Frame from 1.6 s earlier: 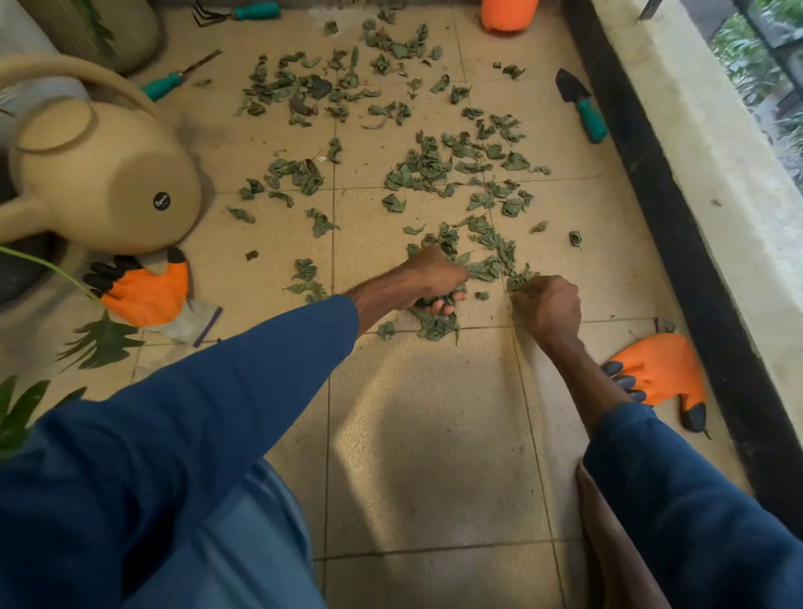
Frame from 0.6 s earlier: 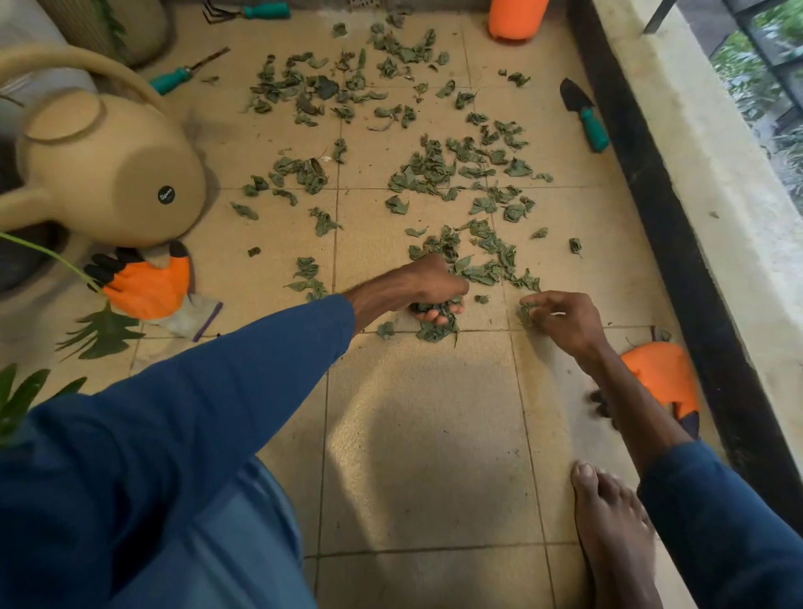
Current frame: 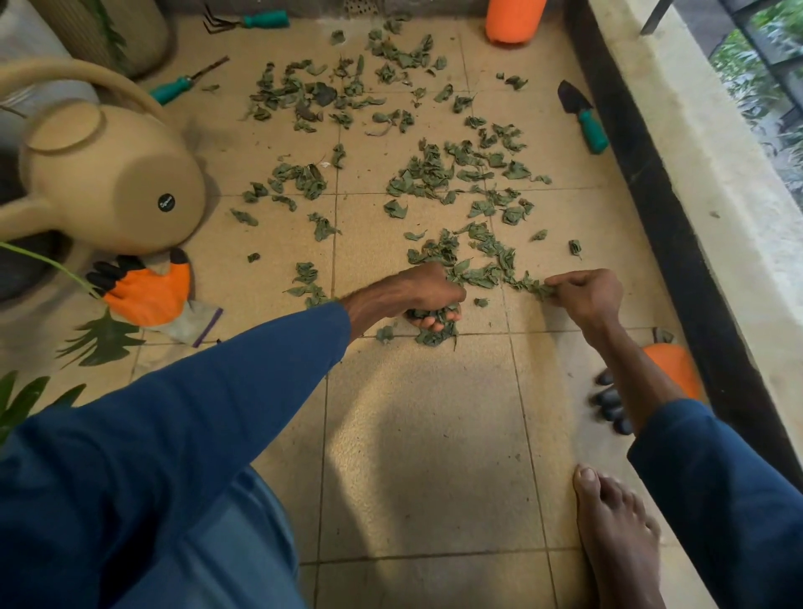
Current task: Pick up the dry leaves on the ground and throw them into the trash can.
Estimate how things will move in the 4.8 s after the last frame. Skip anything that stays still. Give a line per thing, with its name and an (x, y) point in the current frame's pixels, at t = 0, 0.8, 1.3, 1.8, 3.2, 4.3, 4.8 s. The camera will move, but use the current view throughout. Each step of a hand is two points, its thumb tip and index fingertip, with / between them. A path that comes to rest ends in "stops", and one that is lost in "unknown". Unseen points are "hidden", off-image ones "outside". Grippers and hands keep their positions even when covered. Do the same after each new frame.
bunch of dry green leaves: (432, 314) (431, 313) (443, 296) (430, 273) (409, 282) (412, 297) (438, 283)
small sprig of dry leaves: (537, 289) (522, 302) (484, 276) hidden hidden hidden hidden
clump of curled dry leaves: (435, 335) (435, 335) (435, 335) (435, 335) (439, 329) (470, 314) (446, 260)
left hand: (453, 298)/(453, 315) (455, 296)/(454, 314) (462, 273)/(468, 298) (440, 254)/(445, 261) (415, 255)/(413, 275) (420, 278)/(415, 288) (443, 266)/(453, 295)
right hand: (558, 288)/(548, 281) (538, 303)/(531, 298) (499, 276)/(499, 262) (459, 277)/(435, 276) (461, 328)/(459, 327) (491, 321)/(490, 303) (467, 267)/(461, 247)

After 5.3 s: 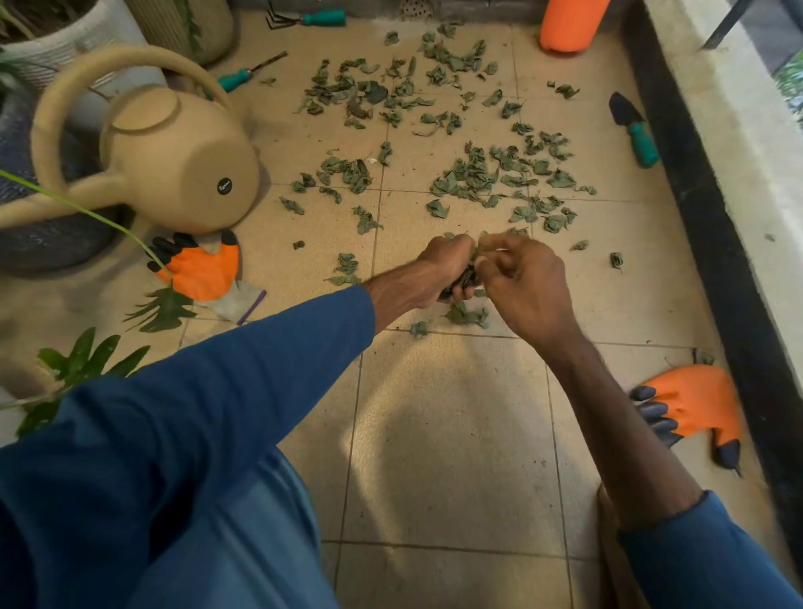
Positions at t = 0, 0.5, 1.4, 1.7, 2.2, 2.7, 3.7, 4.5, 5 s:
bunch of dry green leaves: (464, 276) (467, 279) (453, 282) (453, 281) (455, 280) (456, 282) (446, 273) (425, 265) (399, 245)
left hand: (477, 241)/(473, 271) (481, 236)/(479, 265) (467, 244)/(464, 266) (467, 244)/(465, 265) (467, 244)/(467, 263) (472, 247)/(470, 266) (455, 241)/(457, 259) (437, 235)/(436, 253) (399, 218)/(404, 239)
right hand: (487, 263)/(477, 246) (479, 262)/(485, 253) (513, 329)/(501, 326) (511, 332)/(495, 334) (488, 338)/(476, 337) (521, 313)/(512, 308) (464, 329)/(456, 328) (422, 342)/(417, 337) (416, 245)/(429, 232)

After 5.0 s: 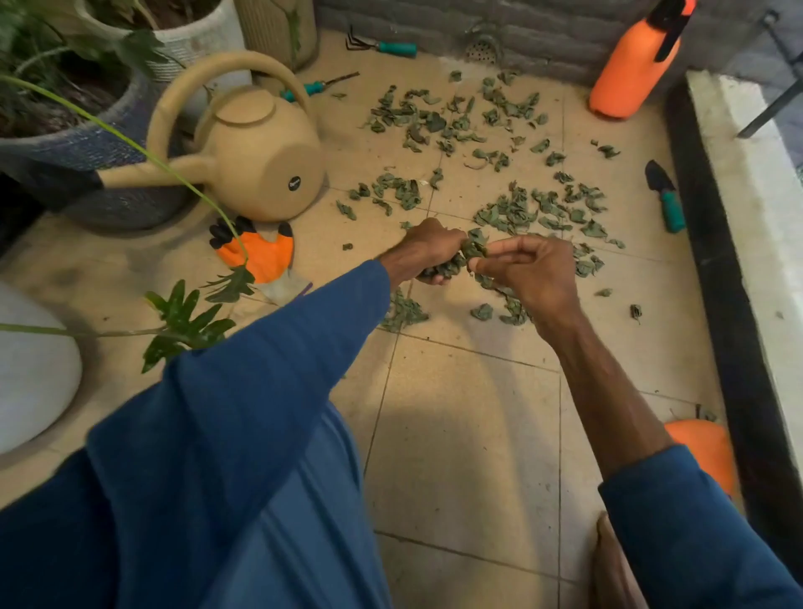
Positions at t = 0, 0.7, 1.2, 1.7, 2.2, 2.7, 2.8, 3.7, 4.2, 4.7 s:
bunch of dry green leaves: (452, 262) (378, 233) (372, 238) (370, 251) (373, 263) (370, 267) (369, 261) (376, 241) (377, 246) (353, 244)
cluster of dry green leaves: (405, 314) (405, 314) (405, 314) (405, 312) (416, 305) (401, 246) (394, 246) hidden hidden hidden
left hand: (457, 239)/(457, 258) (363, 196)/(370, 211) (372, 203)/(370, 223) (377, 212)/(369, 233) (385, 223)/(377, 246) (380, 232)/(371, 253) (380, 226)/(375, 249) (386, 188)/(387, 224) (399, 209)/(393, 237) (369, 206)/(369, 231)
right hand: (475, 265)/(487, 256) (378, 223)/(373, 210) (410, 314)/(413, 304) (423, 316)/(428, 296) (426, 298)/(424, 284) (416, 254)/(407, 243) (406, 245)/(399, 234) (393, 223)/(382, 208) (396, 226)/(408, 220) (408, 329)/(415, 313)

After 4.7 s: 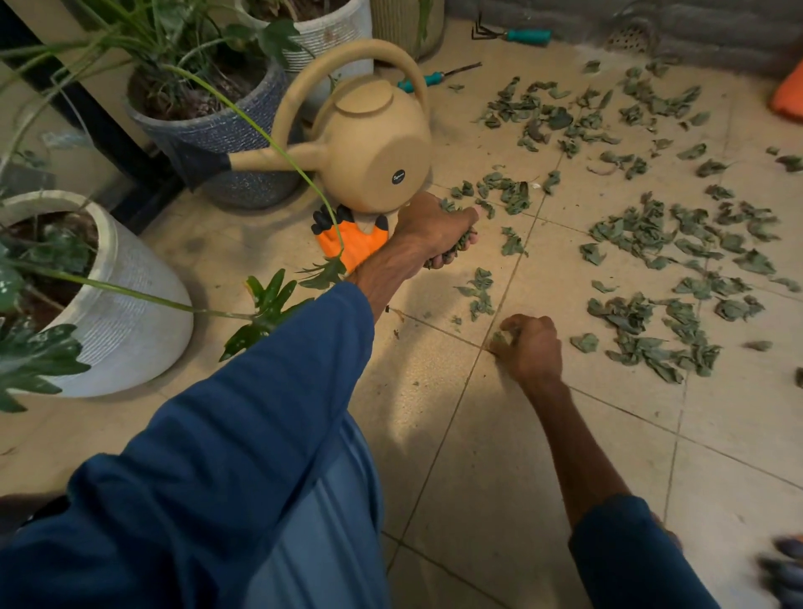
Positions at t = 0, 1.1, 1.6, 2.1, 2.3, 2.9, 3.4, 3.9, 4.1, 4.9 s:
bunch of dry green leaves: (452, 249) (450, 246) (450, 250) (438, 248) (435, 247) (433, 250) (432, 254) (427, 254) (424, 254) (417, 248)
small handful of dry leaves: (501, 339) (488, 316) (483, 317) (471, 321) (475, 326) (483, 318) (460, 316) (451, 327) (476, 303) (473, 301)
left hand: (476, 210)/(471, 237) (470, 223)/(460, 251) (471, 225)/(456, 253) (463, 223)/(447, 249) (458, 222)/(442, 251) (455, 227)/(440, 256) (455, 230)/(439, 258) (448, 231)/(432, 255) (446, 230)/(429, 253) (436, 228)/(422, 252)
right hand: (493, 346)/(504, 330) (492, 325)/(492, 312) (492, 323)/(492, 309) (476, 329)/(474, 323) (480, 328)/(479, 326) (490, 321)/(491, 309) (465, 316)/(465, 312) (457, 327)/(449, 326) (477, 303)/(476, 297) (483, 305)/(469, 296)

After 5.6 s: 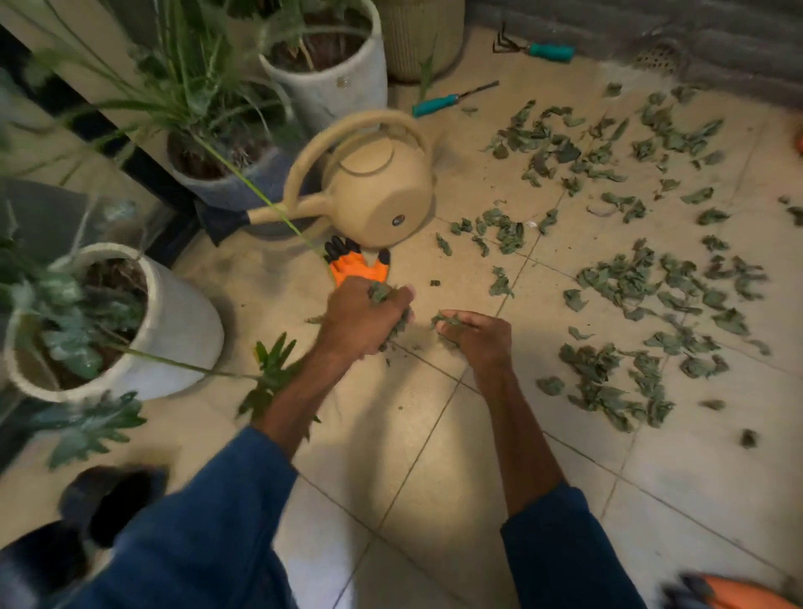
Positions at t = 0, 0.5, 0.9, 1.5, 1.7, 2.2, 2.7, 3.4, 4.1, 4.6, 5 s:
bunch of dry green leaves: (390, 308) hidden hidden hidden hidden hidden hidden outside hidden hidden hidden
small handful of dry leaves: (447, 328) hidden hidden hidden hidden hidden hidden outside hidden hidden hidden

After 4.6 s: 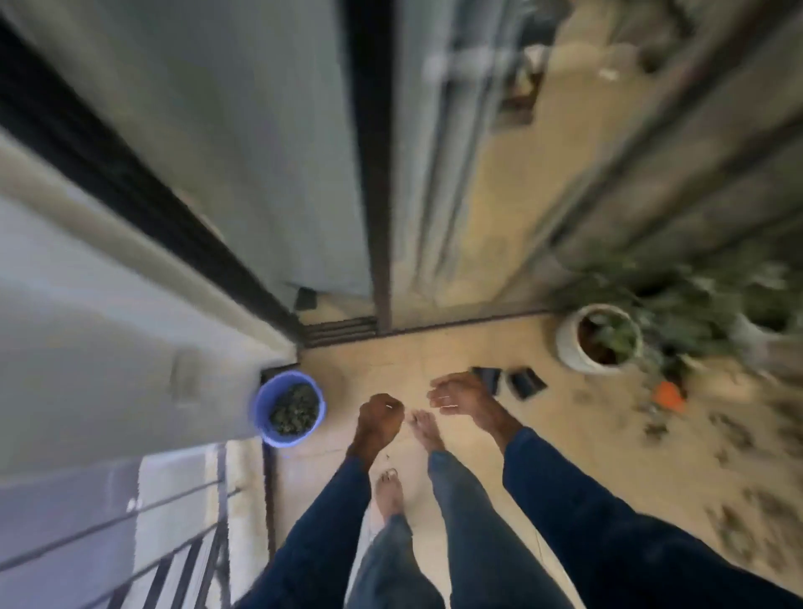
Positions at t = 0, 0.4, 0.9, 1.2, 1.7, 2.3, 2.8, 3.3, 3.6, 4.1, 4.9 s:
bundle of wilted dry leaves: hidden hidden hidden hidden hidden (768, 560) (768, 560) (767, 560) (775, 556) (796, 555) (783, 564)
left hand: (401, 416)/(402, 421) (586, 493)/(606, 509) outside outside outside outside (732, 532)/(730, 525) (726, 525)/(726, 519) (728, 535)/(725, 528) (772, 542)/(755, 545) (758, 551)/(763, 559)
right hand: (438, 386)/(430, 389) (674, 523)/(661, 517) outside outside outside outside (749, 563)/(744, 565) (744, 566)/(746, 571) (750, 559)/(748, 558) (774, 549)/(778, 552) (751, 562)/(752, 566)

